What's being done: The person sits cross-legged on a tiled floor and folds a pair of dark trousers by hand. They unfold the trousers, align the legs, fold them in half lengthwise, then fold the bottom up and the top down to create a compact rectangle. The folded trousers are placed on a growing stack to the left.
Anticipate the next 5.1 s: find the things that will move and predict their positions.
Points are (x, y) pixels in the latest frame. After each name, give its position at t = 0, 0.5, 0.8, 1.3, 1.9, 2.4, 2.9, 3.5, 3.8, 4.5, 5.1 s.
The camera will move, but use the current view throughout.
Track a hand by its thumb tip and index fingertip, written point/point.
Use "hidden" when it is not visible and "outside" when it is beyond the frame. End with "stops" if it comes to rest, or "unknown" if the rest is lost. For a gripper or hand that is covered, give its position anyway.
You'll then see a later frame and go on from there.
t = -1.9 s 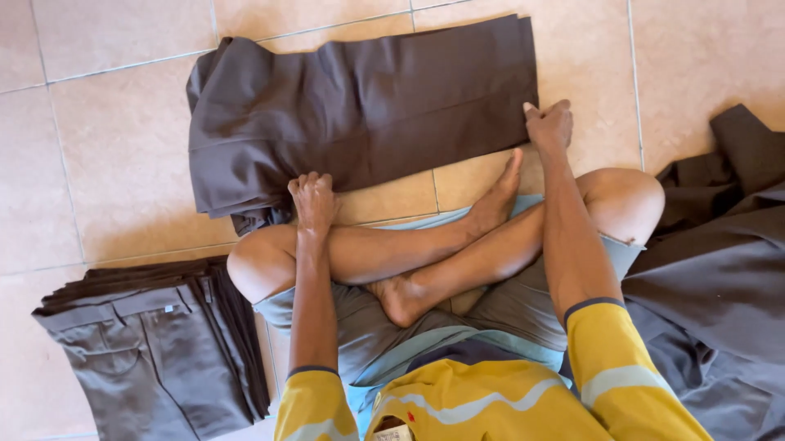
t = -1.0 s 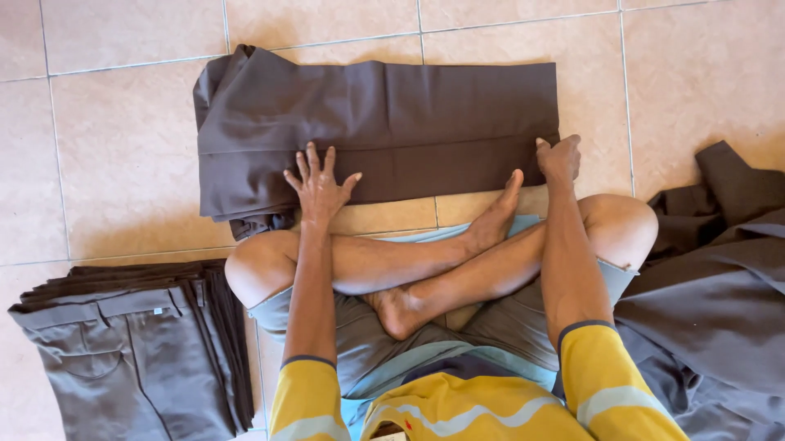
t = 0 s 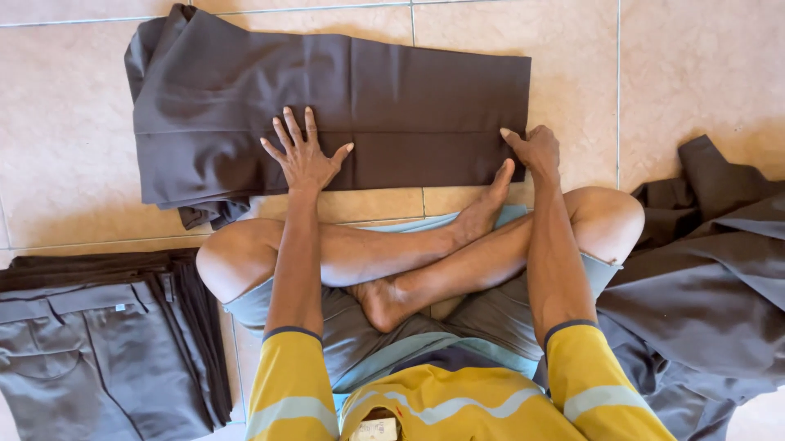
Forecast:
dark brown trousers: (329, 114) (323, 112) (286, 121) (336, 109) (368, 98) (332, 107) (363, 110) (361, 111) (351, 112) (343, 116) (353, 110)
left hand: (351, 148)/(308, 110) (336, 134)/(315, 116) (346, 150)/(333, 135) (349, 153)/(336, 137) (352, 158)/(345, 148) (351, 161)/(344, 150) (343, 160)/(337, 151) (427, 135)/(419, 133) (365, 145)/(357, 142) (351, 148)/(337, 140) (474, 167)/(459, 132)
right hand: (510, 136)/(525, 142) (509, 97)/(519, 90) (443, 107)/(451, 107) (545, 107)/(560, 105) (527, 117)/(529, 113) (509, 101)/(527, 97) (535, 115)/(558, 115) (540, 103)/(555, 116) (517, 111)/(526, 115) (501, 133)/(507, 139) (518, 63)/(515, 57)

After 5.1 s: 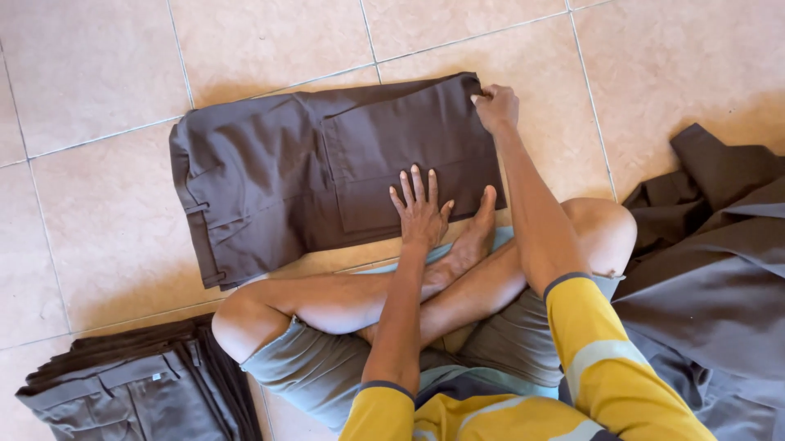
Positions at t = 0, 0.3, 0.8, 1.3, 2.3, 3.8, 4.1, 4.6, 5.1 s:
dark brown trousers: (334, 172) (336, 171) (337, 175) (339, 168) (314, 178) (348, 174) (236, 164) (341, 173) (329, 166)
left hand: (453, 205)/(432, 175) (453, 203)/(433, 172) (454, 203)/(435, 173) (438, 203)/(423, 172) (386, 215)/(393, 205) (301, 192)/(264, 175) (254, 162)/(240, 126) (406, 237)/(395, 212) (321, 200)/(294, 193)
right hand: (481, 100)/(478, 95) (469, 82)/(472, 69) (483, 83)/(477, 70) (485, 129)/(494, 125) (280, 174)/(278, 151) (388, 204)/(415, 173) (412, 191)/(420, 180) (404, 204)/(420, 205) (379, 243)/(378, 236)

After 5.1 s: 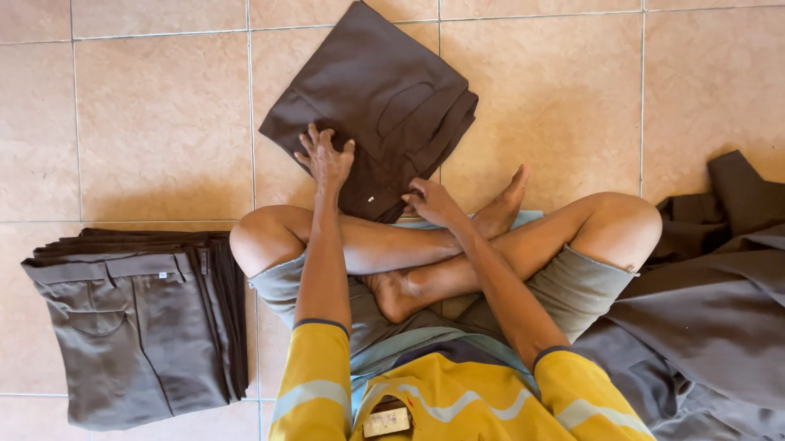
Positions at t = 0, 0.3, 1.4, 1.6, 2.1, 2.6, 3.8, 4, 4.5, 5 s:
dark brown trousers: (374, 110) (374, 111) (376, 111) (377, 111) (371, 116) (394, 95) (429, 112) (436, 111) (368, 106) (387, 122)
left hand: (357, 143)/(332, 131) (383, 146)/(339, 124) (387, 143)/(336, 122) (387, 144)/(336, 122) (386, 145)/(334, 124) (342, 141)/(324, 129) (332, 133)/(333, 138) (367, 142)/(365, 161) (333, 145)/(304, 137) (369, 128)/(325, 113)
right hand: (406, 198)/(406, 192) (464, 131)/(470, 120) (496, 110)/(494, 120) (494, 109)/(499, 115) (403, 170)/(422, 182) (454, 150)/(469, 147) (452, 156)/(472, 129) (454, 155)/(473, 129) (472, 137)/(488, 127) (431, 147)/(463, 112)

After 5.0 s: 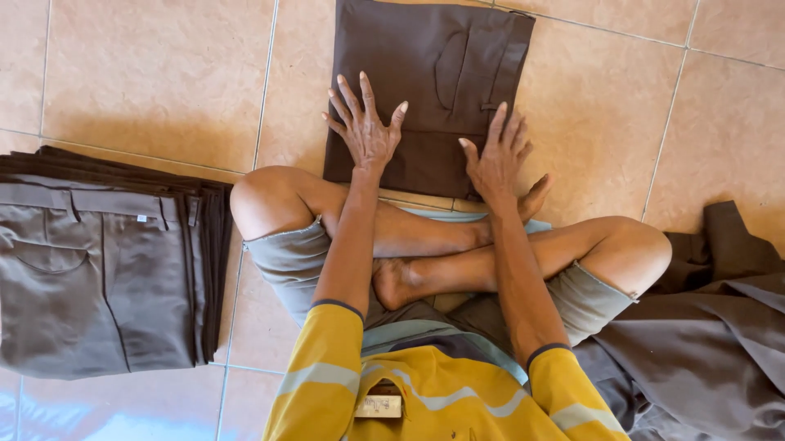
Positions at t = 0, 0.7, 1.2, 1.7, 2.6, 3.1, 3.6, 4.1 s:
dark brown trousers: (426, 100) (429, 98) (431, 110) (431, 110) (435, 110) (432, 108) (432, 115) (430, 108)
left hand: (404, 103)/(360, 75) (405, 105)/(361, 73) (437, 136)/(401, 94) (406, 117)/(371, 86) (364, 112)/(326, 101) (365, 116)/(331, 109) (359, 113)/(328, 107) (356, 114)/(345, 113)
right hand: (466, 138)/(506, 109) (461, 137)/(494, 108) (423, 164)/(444, 120) (485, 136)/(513, 127) (496, 138)/(518, 148) (485, 140)/(513, 147) (488, 139)/(516, 144) (487, 129)/(504, 123)

